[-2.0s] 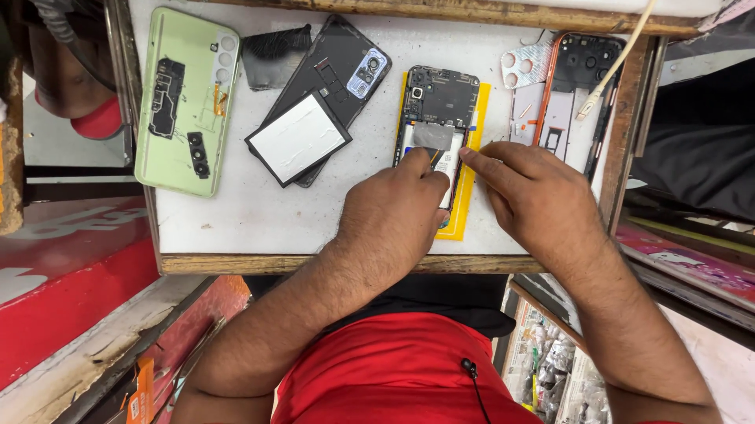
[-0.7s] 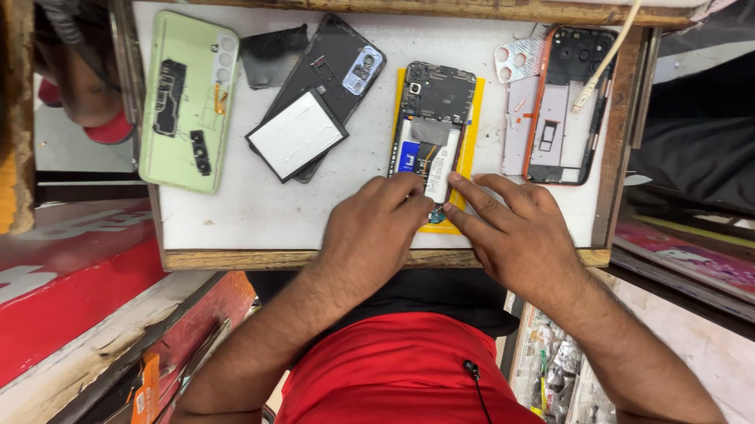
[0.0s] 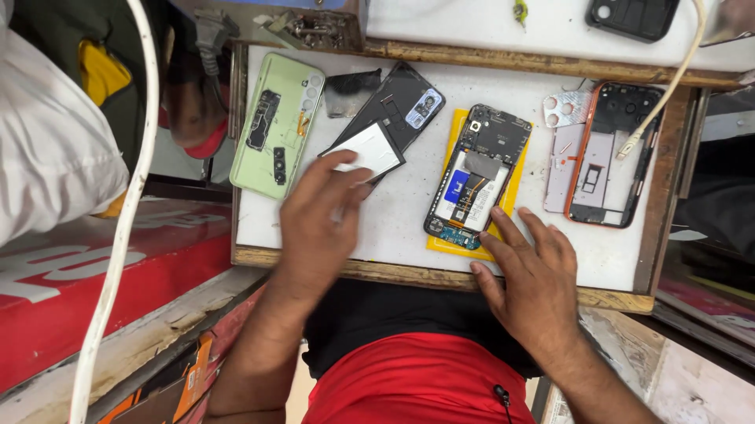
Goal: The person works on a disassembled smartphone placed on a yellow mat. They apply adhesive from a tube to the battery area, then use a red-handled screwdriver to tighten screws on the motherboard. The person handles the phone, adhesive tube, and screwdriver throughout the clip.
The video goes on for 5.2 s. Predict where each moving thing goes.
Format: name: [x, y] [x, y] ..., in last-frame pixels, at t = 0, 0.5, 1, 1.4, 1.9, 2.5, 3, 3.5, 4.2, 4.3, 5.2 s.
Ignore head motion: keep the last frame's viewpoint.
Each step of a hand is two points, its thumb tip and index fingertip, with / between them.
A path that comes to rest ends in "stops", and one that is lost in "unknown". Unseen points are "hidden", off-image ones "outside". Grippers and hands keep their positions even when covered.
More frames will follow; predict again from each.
red-handled screwdriver: hidden outside outside [433, 133] [235, 168] [272, 147] [272, 142] [266, 151] [256, 144] [255, 140] [461, 239]
black plastic speaker cover: [263, 119] [263, 119] [263, 119] [263, 119] [263, 119] [263, 119] [273, 138] [282, 156] [267, 123] [270, 123] [466, 248]
left hand: [360, 191]/[364, 171] [461, 166]/[457, 144] [540, 8]/outside [402, 151]/[412, 102] [255, 164]/[239, 144] [273, 155]/[261, 138] [270, 152]/[257, 138] [288, 162]/[261, 137] [280, 138]/[265, 131] [278, 138]/[272, 132] [451, 257]/[459, 227]
right hand: [474, 267]/[485, 236] [476, 256]/[488, 236] [476, 254]/[487, 235] [478, 258]/[489, 240] [480, 255]/[494, 242] [498, 251]/[515, 254] [517, 249]/[516, 266] [500, 252]/[509, 250] [490, 261]/[491, 243] [489, 260]/[492, 243] [494, 258]/[501, 249]

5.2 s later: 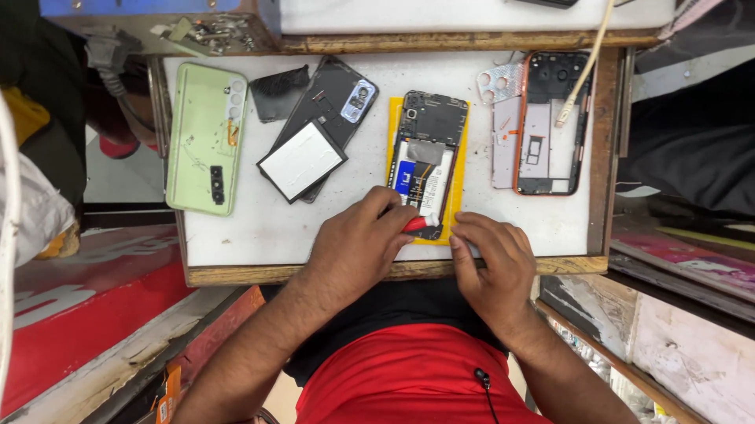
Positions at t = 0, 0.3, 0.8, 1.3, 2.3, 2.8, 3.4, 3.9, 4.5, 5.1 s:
red-handled screwdriver: [409, 225] [397, 222] [398, 217] [395, 213] [138, 181] [153, 146] [282, 199] [362, 212] stops
left hand: [409, 242]/[412, 211] [404, 239]/[399, 208] [403, 228]/[397, 208] [409, 227]/[391, 209] [169, 170]/[71, 161] [184, 143]/[108, 127] [307, 197]/[241, 174] [381, 217]/[344, 190] [378, 212]/[341, 183] [377, 215]/[337, 184]
right hand: [453, 238]/[458, 228] [440, 240]/[443, 222] [443, 244]/[436, 226] [427, 263]/[429, 230] [411, 275]/[416, 236] [410, 279]/[411, 241] [407, 278]/[411, 238] [407, 276]/[411, 239] [405, 276]/[411, 232] [414, 258]/[408, 221]

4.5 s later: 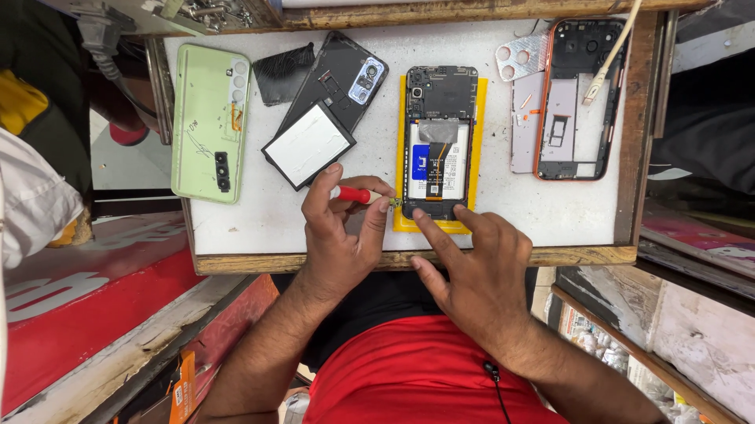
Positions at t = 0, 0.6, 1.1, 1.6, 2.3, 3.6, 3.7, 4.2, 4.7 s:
red-handled screwdriver: [363, 196] [361, 198] [367, 202] [365, 198] [345, 193] [399, 232] [401, 235] [384, 230] [383, 222]
left hand: [384, 199]/[344, 170] [382, 202]/[339, 171] [391, 206]/[347, 175] [388, 203]/[344, 170] [370, 200]/[317, 161] [427, 236]/[374, 211] [431, 237]/[382, 219] [412, 224]/[383, 210] [410, 222]/[369, 214]
right hand: [413, 265]/[419, 220] [422, 247]/[415, 208] [419, 260]/[425, 214] [414, 273]/[418, 223] [418, 228]/[413, 203] [433, 226]/[444, 220] [433, 225]/[445, 219] [427, 239]/[439, 206] [411, 255]/[418, 217]

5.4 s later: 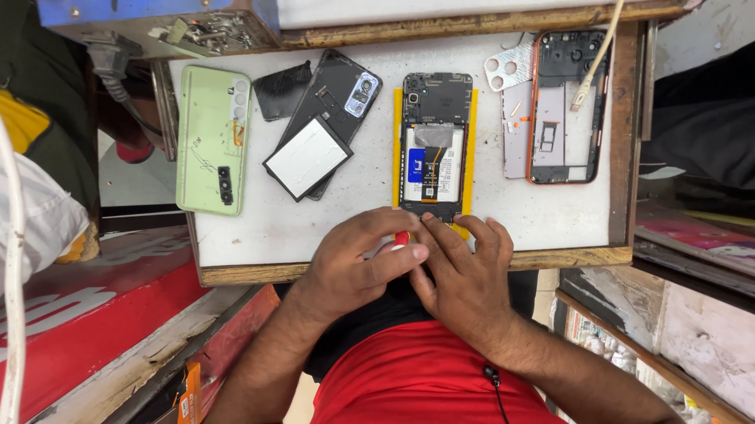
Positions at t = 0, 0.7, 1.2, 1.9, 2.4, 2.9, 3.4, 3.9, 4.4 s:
red-handled screwdriver: [402, 238] [406, 229] [408, 238] [405, 230] [408, 235] [406, 239] [321, 199] [151, 136] [271, 206]
left hand: [415, 247]/[428, 247] [421, 253]/[439, 234] [417, 253]/[436, 248] [422, 241]/[438, 236] [419, 247]/[438, 245] [412, 255]/[441, 253] [336, 198]/[326, 190] [174, 133]/[95, 113] [299, 206]/[233, 192]
right hand: [410, 263]/[416, 225] [413, 267]/[418, 231] [413, 266]/[421, 228] [415, 269]/[424, 240] [414, 267]/[424, 237] [413, 270]/[420, 235] [408, 270]/[415, 229] [412, 272]/[418, 231] [439, 261]/[440, 230]

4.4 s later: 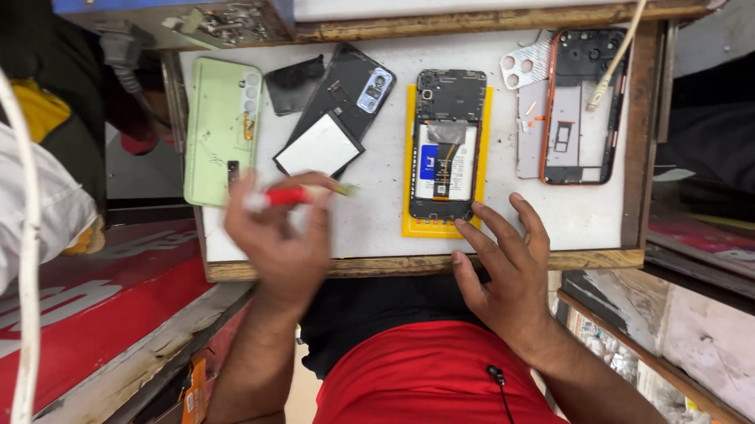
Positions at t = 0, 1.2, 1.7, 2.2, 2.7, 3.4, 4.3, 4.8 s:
red-handled screwdriver: [297, 194] [408, 207] [421, 204] hidden hidden hidden [270, 150] [217, 91]
opened smartphone with exposed battery: [447, 145] [458, 137] [456, 131] [456, 132] [455, 135] stops
left hand: [323, 196]/[262, 178] [422, 210]/[411, 197] [412, 225]/[448, 210] [414, 220]/[444, 199] [422, 222]/[441, 201] [428, 221]/[457, 214] [293, 144]/[236, 118] [238, 92]/[178, 67]
right hand: [458, 256]/[460, 225] [418, 247]/[426, 208] [420, 254]/[434, 217] [422, 255]/[435, 219] [424, 256]/[437, 219] [423, 256]/[438, 218] [426, 259]/[435, 219] [483, 243]/[489, 241]

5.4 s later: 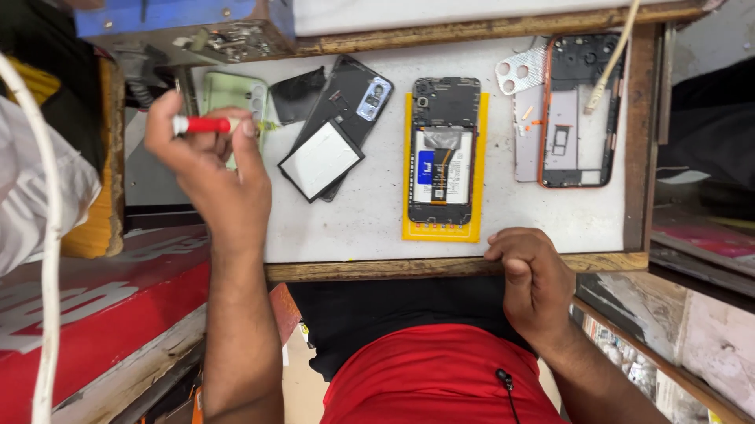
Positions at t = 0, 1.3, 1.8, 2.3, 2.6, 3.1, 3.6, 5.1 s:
red-handled screwdriver: [219, 125] [438, 244] [442, 246] [438, 245] [436, 245] [426, 219] [441, 213] [441, 239]
left hand: [243, 119]/[187, 103] [457, 256]/[431, 218] [463, 254]/[438, 226] [459, 257]/[430, 218] [458, 257]/[427, 219] [451, 222]/[423, 196] [459, 215]/[441, 198] [460, 247]/[438, 215]
right hand: [509, 261]/[504, 258] [474, 247]/[478, 241] [470, 250]/[478, 243] [467, 251]/[477, 245] [465, 252]/[476, 245] [453, 251]/[469, 211] [455, 247]/[464, 214] [466, 243]/[474, 234]

